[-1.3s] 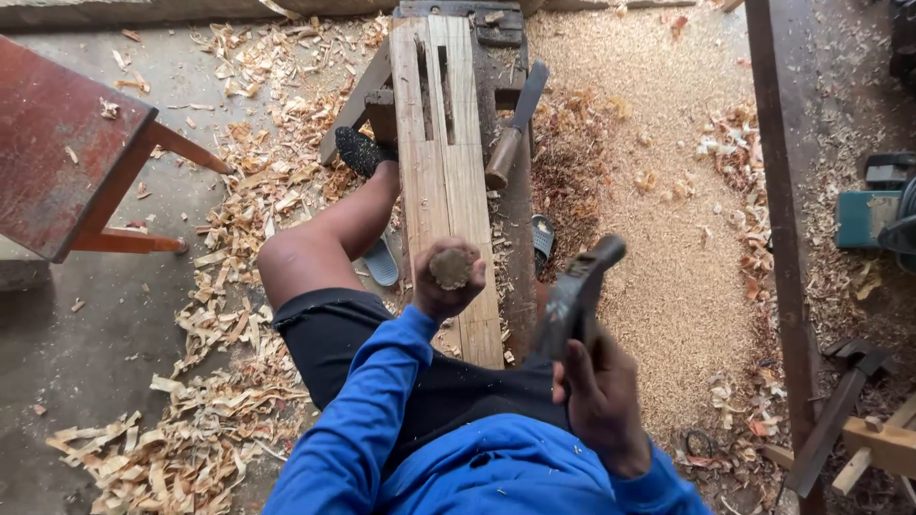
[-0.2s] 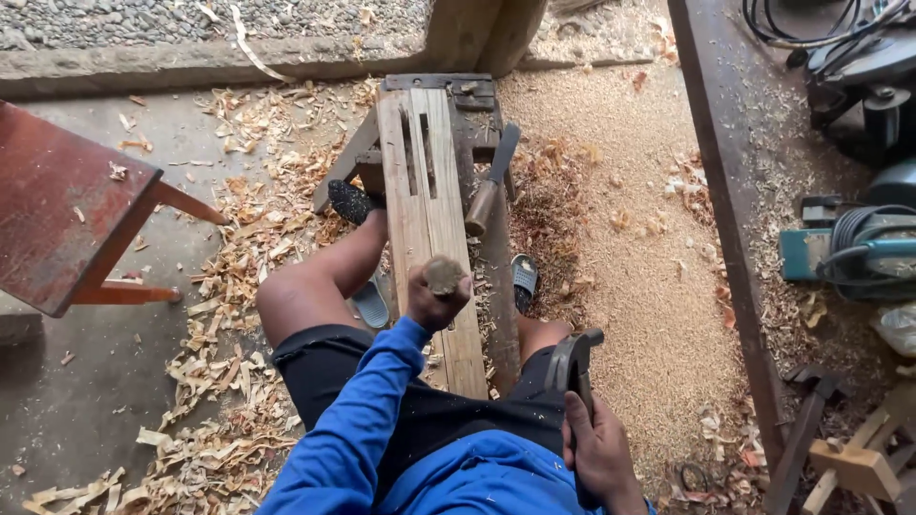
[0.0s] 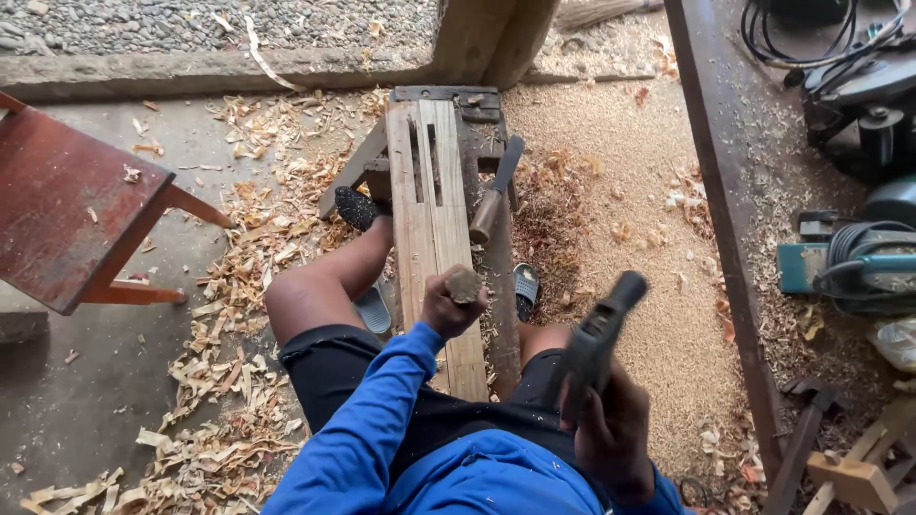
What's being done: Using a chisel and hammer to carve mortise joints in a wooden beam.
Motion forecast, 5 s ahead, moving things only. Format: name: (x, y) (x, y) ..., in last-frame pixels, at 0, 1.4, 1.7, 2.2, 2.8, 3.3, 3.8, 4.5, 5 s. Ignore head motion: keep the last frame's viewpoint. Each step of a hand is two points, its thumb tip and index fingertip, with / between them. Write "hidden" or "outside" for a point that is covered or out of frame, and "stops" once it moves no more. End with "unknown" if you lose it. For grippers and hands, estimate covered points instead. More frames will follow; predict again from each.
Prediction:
claw hammer: (595, 358) (567, 390) (553, 396) (561, 391) (569, 393) (571, 396) (577, 400) (574, 401) (568, 393)
narrow chisel with wooden handle: (458, 293) (433, 300) (468, 286) (467, 331) (464, 328) (471, 356) (460, 293) (466, 360) (451, 293)
left hand: (484, 290)/(478, 287) (460, 302)/(453, 302) (490, 290)/(490, 273) (488, 338)/(480, 334) (470, 303)/(471, 313) (488, 374)/(483, 359) (499, 322)/(493, 310) (481, 391)/(485, 379) (478, 346)/(485, 341)
right hand: (589, 385)/(571, 374) (563, 386)/(557, 411) (552, 390)/(547, 417) (555, 389)/(551, 415) (562, 390)/(551, 414) (565, 392)/(553, 416) (574, 392)/(561, 414) (571, 393)/(558, 416) (567, 389)/(553, 412)

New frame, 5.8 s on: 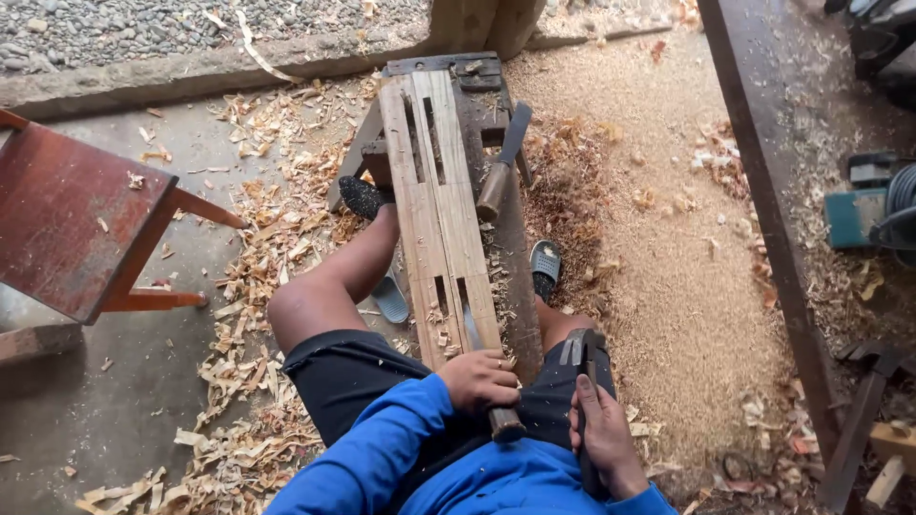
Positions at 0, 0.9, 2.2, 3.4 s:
claw hammer: (585, 386) (591, 347) (588, 348) (570, 326)
narrow chisel with wooden handle: (485, 372) (570, 353) (572, 344) (552, 323)
left hand: (499, 405)/(512, 394) (560, 408)/(589, 421) (412, 269)/(376, 232) (418, 316)/(402, 297)
right hand: (583, 377)/(574, 403) (580, 340)/(541, 349) (586, 328)/(566, 329) (568, 310)/(552, 306)

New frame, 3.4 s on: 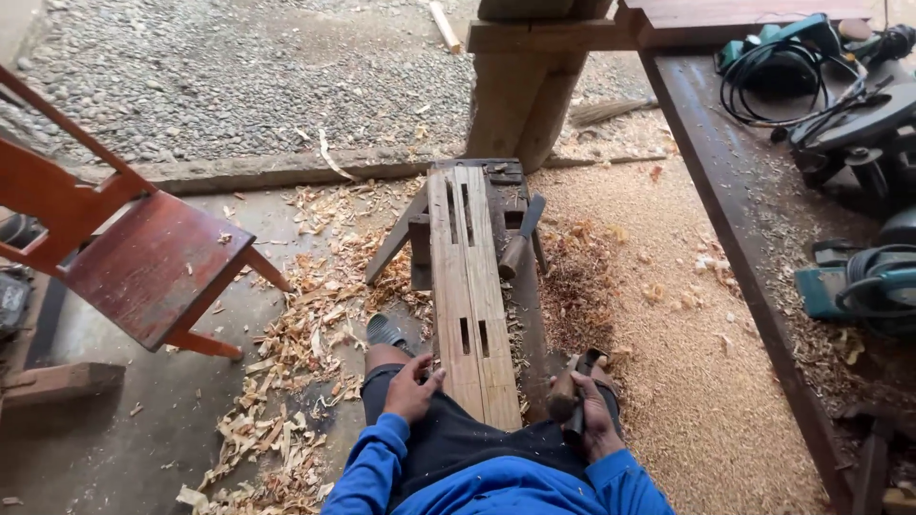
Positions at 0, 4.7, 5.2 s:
left hand: (443, 373)/(429, 357) (499, 283)/(504, 260) (495, 294)/(500, 258)

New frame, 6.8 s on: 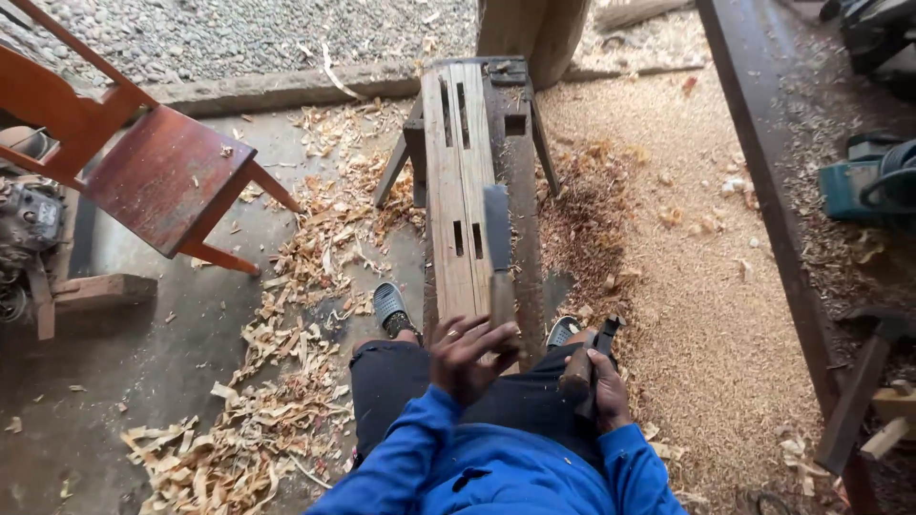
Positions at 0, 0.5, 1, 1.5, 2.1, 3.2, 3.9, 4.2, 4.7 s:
claw hammer: (600, 360) (605, 351) (602, 351) (599, 353) (600, 342) (584, 257) (505, 168) stops
narrow chisel with wooden handle: (581, 362) (588, 361) (585, 357) (585, 352) (574, 343) (537, 252) (504, 290) (471, 252) (477, 312)
wide chisel with wooden handle: (499, 272) (524, 258) (524, 264) (517, 255) (519, 250) (507, 250) stops
left hand: (517, 349)/(508, 321) (536, 314)/(537, 300) (542, 319)/(533, 309) (537, 316)/(535, 303) (538, 308)/(535, 289) (539, 267)/(521, 257) (503, 320)/(491, 298) (482, 286)/(458, 258) (436, 270)/(417, 273)
right hand: (593, 351)/(574, 354) (603, 343)/(584, 343) (600, 344)/(581, 344) (599, 342)/(579, 346) (571, 338)/(583, 332) (550, 257)/(560, 252) (494, 166)/(501, 150) (472, 232)/(483, 224) (474, 314)/(489, 306)

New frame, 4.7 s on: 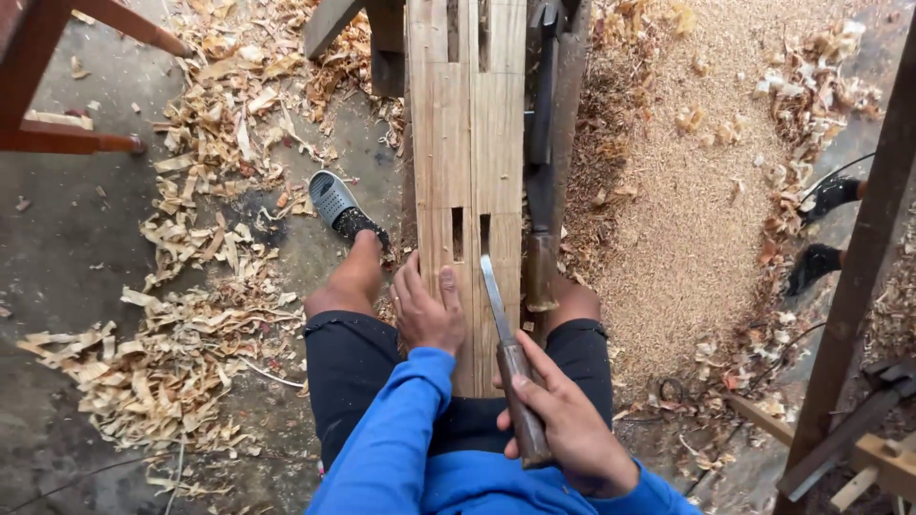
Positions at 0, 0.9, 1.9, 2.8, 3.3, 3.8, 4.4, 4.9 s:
narrow chisel with wooden handle: (511, 358) (492, 310) (495, 354) (510, 319) (500, 331) (510, 356) (520, 338) (514, 330)
right hand: (515, 380)/(519, 333) (488, 340)/(496, 302) (497, 370)/(498, 332) (514, 351)/(517, 308) (500, 344)/(506, 304) (509, 376)/(515, 334) (526, 367)/(531, 322) (524, 368)/(518, 314)

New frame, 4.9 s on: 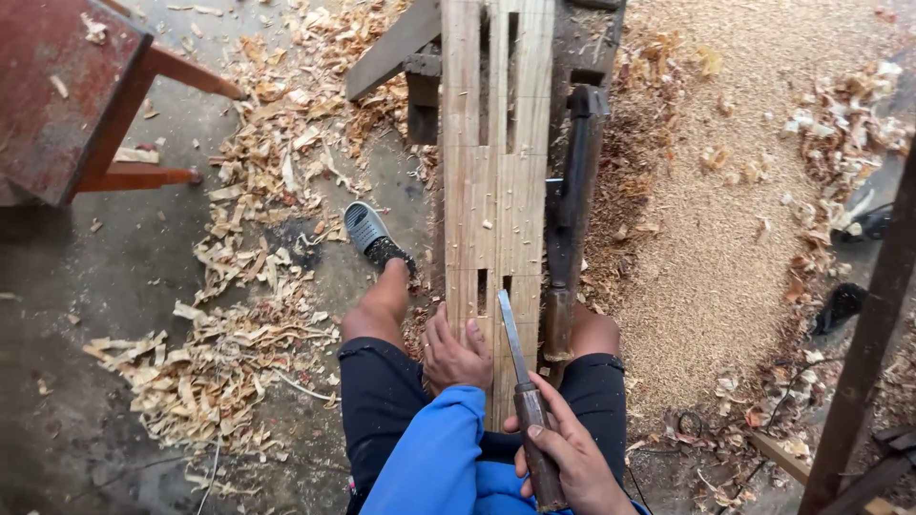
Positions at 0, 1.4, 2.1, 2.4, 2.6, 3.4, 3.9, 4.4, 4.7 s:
claw hammer: (577, 157) (577, 157) (577, 157) (577, 157) (650, 113) (707, 482) outside outside outside
narrow chisel with wooden handle: (525, 389) outside outside (415, 458) (400, 456) (437, 443) (492, 440) outside outside
left hand: (470, 320)/(441, 302) outside/(473, 496) outside/(469, 505) (411, 492)/(414, 437) (411, 493)/(415, 426) (467, 458)/(450, 403) (512, 460)/(512, 417) outside outside/(535, 514)
right hand: (534, 430)/(530, 372) (592, 349)/(642, 317) (614, 246)/(646, 224) (611, 155)/(662, 127) (613, 123)/(648, 106) (656, 410)/(648, 391) (612, 453)/(606, 439) (613, 459)/(608, 442) (612, 463)/(605, 449)

